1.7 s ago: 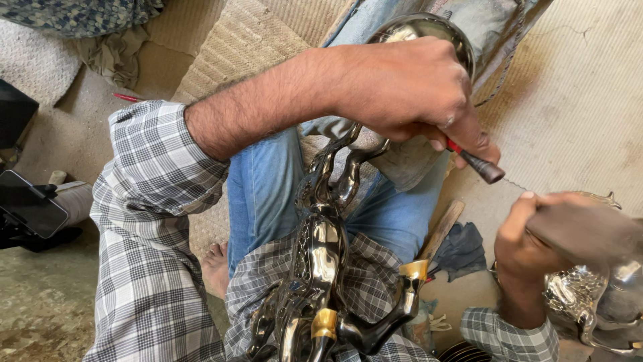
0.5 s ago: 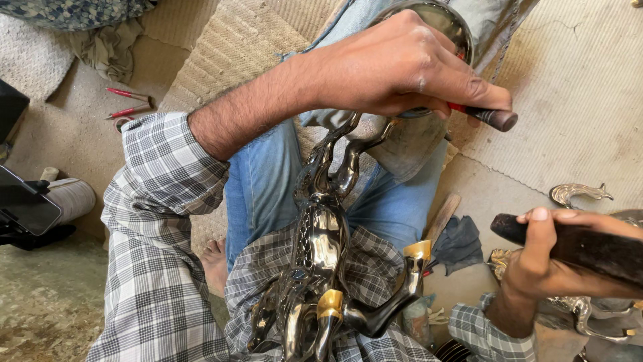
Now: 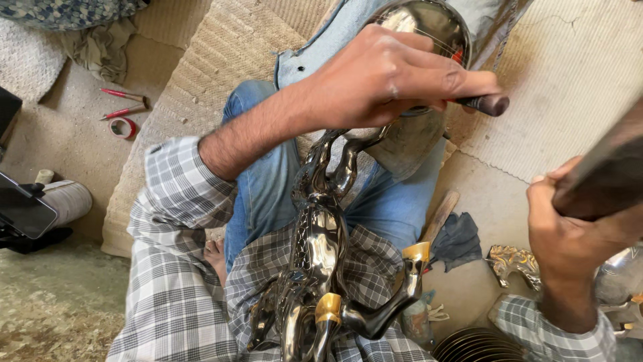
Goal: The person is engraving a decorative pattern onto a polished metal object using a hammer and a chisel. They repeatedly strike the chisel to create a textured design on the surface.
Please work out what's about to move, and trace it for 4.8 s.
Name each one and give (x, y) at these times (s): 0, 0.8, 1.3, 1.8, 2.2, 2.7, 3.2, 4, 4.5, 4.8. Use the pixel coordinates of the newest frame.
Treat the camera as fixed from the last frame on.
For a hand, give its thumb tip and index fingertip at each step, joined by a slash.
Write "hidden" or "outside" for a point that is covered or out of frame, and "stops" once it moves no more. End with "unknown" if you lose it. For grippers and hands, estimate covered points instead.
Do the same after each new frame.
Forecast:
metal chisel with red tape: (468, 101) (400, 84) (418, 81) (436, 77) (453, 98) (471, 125) (468, 141) (452, 100) (423, 105) (419, 107)
dark wooden mallet stick: (605, 171) (513, 71) (496, 85) (522, 101) (539, 111) (585, 181) (569, 212) (604, 185) (534, 133) (505, 125)
left hand: (429, 89)/(491, 82) (408, 84)/(409, 61) (392, 88)/(384, 70) (434, 93)/(448, 63) (429, 101)/(475, 79) (434, 106)/(501, 106) (430, 122)/(495, 130) (420, 101)/(462, 84) (415, 100)/(429, 88) (410, 94)/(417, 76)
right hand: (570, 175)/(612, 152) (583, 113)/(576, 51) (589, 122)/(564, 59) unknown

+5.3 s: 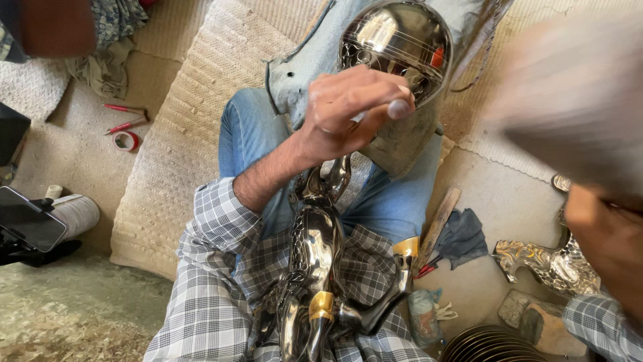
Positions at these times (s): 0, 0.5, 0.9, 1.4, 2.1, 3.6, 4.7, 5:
metal chisel with red tape: (394, 109) (437, 101) (476, 94) (457, 143) (457, 141) (417, 96) (458, 131) (455, 133)
dark wooden mallet stick: (583, 121) (512, 150) (481, 207) (517, 224) (484, 179) (534, 117) (574, 210) (502, 173)
left hand: (400, 101)/(397, 89) (401, 100)/(437, 95) (452, 91)/(508, 82) (433, 138)/(454, 132) (449, 131)/(481, 138) (406, 88)/(425, 78) (429, 126)/(485, 121) (433, 128)/(486, 121)
right hand: (571, 174)/(563, 124) (565, 194)/(583, 169) (423, 200)/(448, 199) (433, 198)/(481, 200) (446, 188)/(477, 186) (564, 180)/(570, 133) (487, 202)/(549, 198) (477, 194)/(515, 185)

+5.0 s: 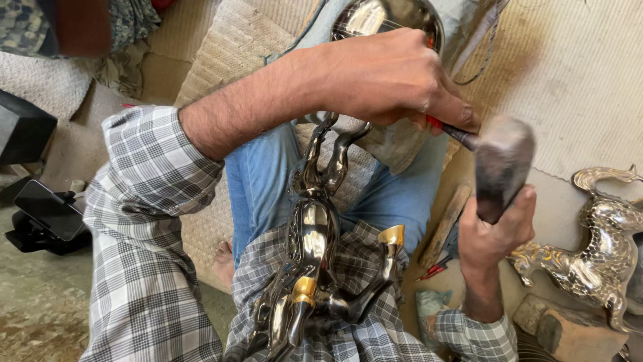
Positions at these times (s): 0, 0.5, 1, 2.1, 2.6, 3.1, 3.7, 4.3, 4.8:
dark metal horse statue on a ball base: (314, 201) (314, 201) (312, 202) (328, 205) stops
metal chisel with red tape: (450, 130) hidden hidden (190, 224) (358, 71) (443, 54) (445, 80) (443, 94) (430, 90)
dark wooden mallet stick: (500, 171) (447, 192) (441, 201) (441, 201) (463, 186) (464, 201) (580, 227) (615, 168) (544, 123)
left hand: (428, 125)/(481, 117) (270, 297)/(301, 241) (301, 335)/(291, 320) (223, 212)/(222, 187) (360, 85)/(364, 59) (436, 76)/(453, 29) (426, 105)/(466, 58) (422, 95)/(457, 67) (417, 97)/(448, 67)
right hand: (483, 195)/(521, 186) (432, 208)/(463, 190) (343, 192)/(338, 181) (398, 197)/(402, 175) (451, 224)/(457, 203) (467, 214)/(472, 207) (553, 232)/(642, 206) (605, 188)/outside (606, 176)/(639, 149)

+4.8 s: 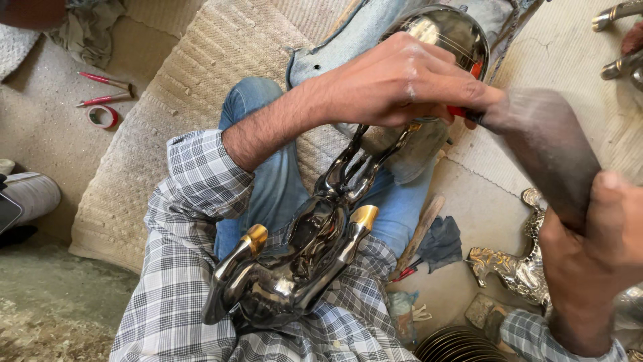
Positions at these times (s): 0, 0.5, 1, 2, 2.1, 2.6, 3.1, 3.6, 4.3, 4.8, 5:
metal chisel with red tape: (466, 113) (473, 109) (439, 84) (483, 118) (478, 124) (482, 148) (475, 155) (476, 145) (480, 103) (466, 105) (457, 94)
dark wooden mallet stick: (551, 156) (567, 154) (590, 112) (627, 211) (560, 166) (565, 229) (565, 234) (583, 244) (615, 201) (634, 162) (599, 113)
left hand: (445, 116)/(496, 96) (445, 104)/(498, 83) (438, 94)/(449, 60) (450, 114)/(505, 98) (451, 113)/(513, 104) (453, 143)/(521, 154) (451, 156)/(512, 166) (456, 143)/(510, 140) (453, 112)/(504, 78) (445, 111)/(490, 80) (437, 108)/(470, 73)
right hand: (574, 203)/(614, 187) (558, 198)/(623, 180) (590, 184)/(597, 160) (573, 212)/(632, 192) (560, 209)/(632, 194) (500, 216)/(597, 237) (505, 209)/(557, 221) (527, 207)/(604, 216) (557, 211)/(595, 201) (585, 198)/(600, 187) (592, 196)/(595, 183)

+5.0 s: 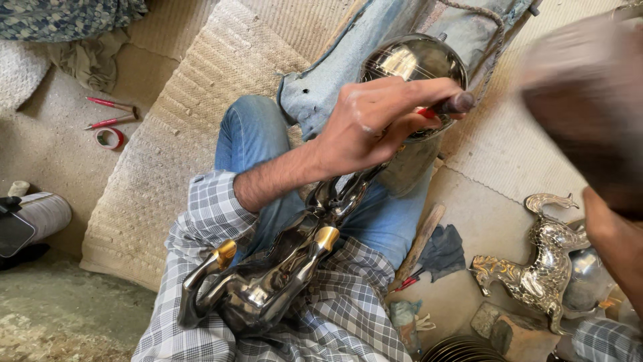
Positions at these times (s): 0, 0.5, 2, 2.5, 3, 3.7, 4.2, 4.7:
metal chisel with red tape: (442, 107) (415, 98) (489, 135) (485, 153) (482, 138) (497, 143) (488, 158) (488, 142)
dark wooden mallet stick: (593, 116) (542, 121) (594, 166) (596, 225) (607, 226) (583, 191) (585, 259) (603, 221)
left hand: (425, 119)/(452, 87) (421, 112)/(409, 79) (459, 129)/(528, 115) (453, 150)/(521, 145) (451, 126)/(515, 121) (465, 147)/(540, 131) (460, 166)/(531, 162) (457, 140)/(532, 125)
right hand: (591, 198)/(593, 184) (582, 181)/(577, 146) (556, 200)/(636, 182) (541, 222)/(610, 223) (559, 208)/(623, 199) (538, 214)/(612, 205) (549, 235)/(585, 239) (553, 209)/(623, 197)

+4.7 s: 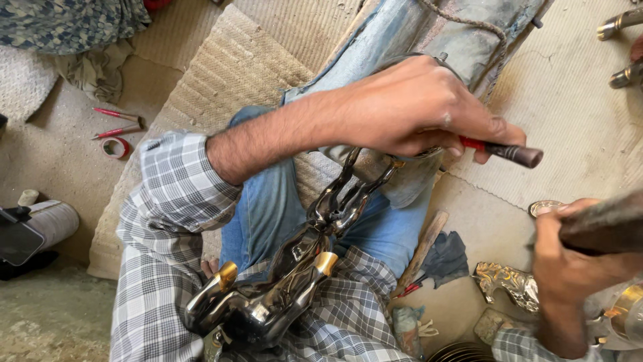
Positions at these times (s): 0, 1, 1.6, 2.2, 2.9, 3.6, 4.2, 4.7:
metal chisel with red tape: (488, 148) (435, 103) (456, 108) (480, 114) (489, 147) (492, 105) (446, 93) (492, 108)
dark wooden mallet stick: (605, 225) (634, 57) (514, 112) (611, 134) (604, 266) (601, 195) (641, 73) (462, 328)
left hand: (457, 146)/(533, 132) (427, 121)/(439, 80) (407, 130)/(396, 109) (466, 127)/(510, 88) (458, 159)/(526, 134) (467, 134)/(529, 93) (442, 113)/(459, 63) (467, 122)/(499, 84)
right hand: (555, 213)/(625, 202) (596, 147)/(607, 141) (568, 126)/(582, 113) (553, 207)/(583, 189) (576, 236)/(604, 239) (560, 225)/(626, 218) (594, 169)/(608, 169) outside

